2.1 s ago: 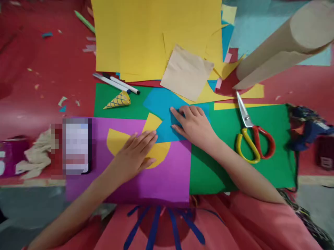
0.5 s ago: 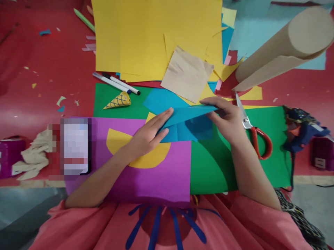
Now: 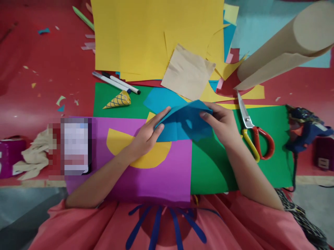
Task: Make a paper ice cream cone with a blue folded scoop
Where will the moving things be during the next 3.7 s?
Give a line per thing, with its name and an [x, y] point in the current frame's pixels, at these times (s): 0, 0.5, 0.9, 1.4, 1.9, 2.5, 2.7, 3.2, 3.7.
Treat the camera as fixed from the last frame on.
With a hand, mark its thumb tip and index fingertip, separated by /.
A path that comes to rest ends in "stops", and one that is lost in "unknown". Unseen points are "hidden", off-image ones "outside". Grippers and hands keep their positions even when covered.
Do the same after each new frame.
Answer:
blue folded paper: [185, 122] [173, 121] [170, 123] [166, 127] [158, 142] [165, 165] [171, 153] [177, 143] [176, 149]
left hand: [164, 125]/[169, 108] [163, 122]/[168, 117] [165, 125]/[167, 112] [139, 107]/[166, 104] [153, 125]/[164, 102] [169, 136]/[176, 119] [150, 127]/[170, 117] [157, 137]/[171, 130] [157, 139]/[170, 134]
right hand: [199, 112]/[194, 103] [187, 130]/[178, 113] [179, 134]/[175, 114] [187, 132]/[173, 114] [178, 155]/[165, 138] [175, 145]/[173, 140] [182, 133]/[187, 134] [184, 123]/[182, 128] [185, 122]/[187, 126]

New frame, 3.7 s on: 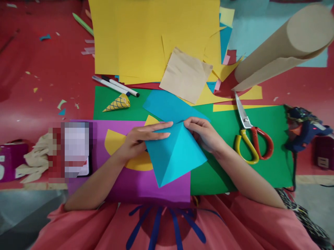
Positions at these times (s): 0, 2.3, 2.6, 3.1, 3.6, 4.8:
blue folded paper: [175, 151] [181, 144] [184, 148] [192, 146] [171, 113] [172, 111]
left hand: [155, 141]/[168, 135] [139, 119]/[165, 121] [139, 141]/[175, 124] [171, 149]/[182, 146] [164, 140]/[152, 112] [181, 122]/[182, 114]
right hand: [183, 123]/[185, 127] [183, 121]/[182, 129] [180, 125]/[185, 132] [180, 132]/[182, 132] [184, 118]/[187, 122] [175, 154]/[178, 123]

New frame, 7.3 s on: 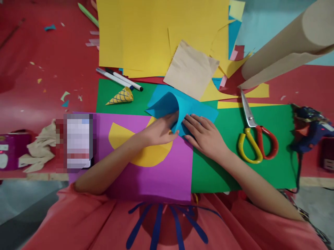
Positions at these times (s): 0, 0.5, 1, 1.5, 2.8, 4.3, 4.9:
blue folded paper: [177, 108] [179, 108] [183, 118] [183, 121] [177, 132] [176, 158] [168, 136]
left hand: [177, 130]/[185, 122] [176, 135]/[181, 124] [176, 133]/[179, 130] [182, 140]/[184, 129] [174, 122]/[173, 113] [179, 134]/[178, 134] [165, 114]/[160, 115]
right hand: [184, 137]/[182, 120] [188, 134]/[182, 121] [188, 137]/[183, 125] [201, 138]/[193, 130] [191, 131]/[183, 116] [183, 130]/[183, 133] [184, 139]/[180, 134]

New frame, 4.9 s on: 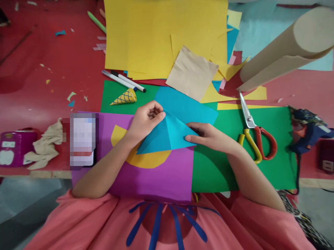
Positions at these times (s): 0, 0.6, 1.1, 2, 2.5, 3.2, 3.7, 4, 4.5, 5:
blue folded paper: [170, 135] [177, 125] [177, 125] [184, 133] [184, 123] [185, 122] [186, 138] [184, 135] [181, 130] [183, 120]
left hand: [167, 114]/[162, 115] [167, 113]/[165, 112] [166, 110]/[169, 106] [177, 123]/[174, 122] [172, 116]/[169, 119] [176, 119]/[168, 129] [177, 128]/[166, 135] [178, 126]/[173, 131] [173, 123]/[163, 129] [167, 111]/[161, 123]
right hand: [185, 138]/[181, 133] [201, 111]/[200, 110] [208, 107]/[207, 105] [206, 109]/[206, 103] [183, 126]/[181, 128] [185, 123]/[183, 128] [189, 118]/[187, 118] [193, 114]/[189, 115] [204, 110]/[194, 111] [187, 121]/[192, 128]

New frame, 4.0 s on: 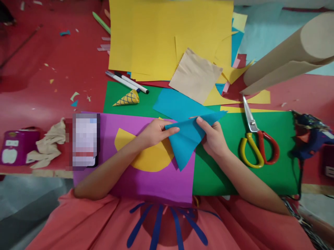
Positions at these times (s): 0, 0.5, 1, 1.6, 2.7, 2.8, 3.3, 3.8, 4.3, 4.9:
blue folded paper: [187, 138] [184, 133] [185, 123] [188, 125] [190, 121] [190, 122] [190, 117] [183, 118] [175, 106] [189, 122]
left hand: [181, 128]/[175, 133] [176, 125]/[166, 131] [170, 113]/[164, 125] [179, 124]/[166, 134] [184, 126]/[177, 139] [185, 129]/[177, 140] [164, 108]/[162, 125] [182, 134]/[172, 140] [170, 114]/[165, 122] [176, 124]/[167, 127]
right hand: [196, 117]/[192, 118] [208, 113]/[197, 114] [190, 124]/[194, 131] [189, 128]/[193, 139] [183, 136]/[176, 139] unknown

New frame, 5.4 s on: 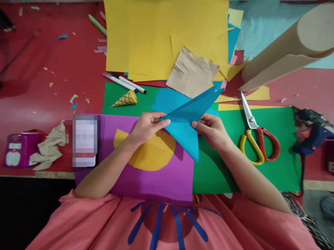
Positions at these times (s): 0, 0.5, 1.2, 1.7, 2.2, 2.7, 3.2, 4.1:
blue folded paper: [188, 122] [190, 125] [190, 135] [182, 134] [179, 144] [178, 148] [179, 154] [174, 130]
left hand: [171, 121]/[168, 120] [167, 120]/[171, 114] [163, 121]/[171, 119] [161, 116]/[168, 118] [171, 119]/[169, 113] [175, 119]/[170, 127] [181, 127]/[170, 135] [176, 122]/[174, 122]
right hand: [191, 122]/[197, 125] [196, 122]/[196, 121] [196, 123]/[194, 122] [193, 128]/[187, 127] [186, 128]/[187, 132] [177, 135]/[182, 142] [176, 135]/[180, 141] [184, 127]/[189, 140]

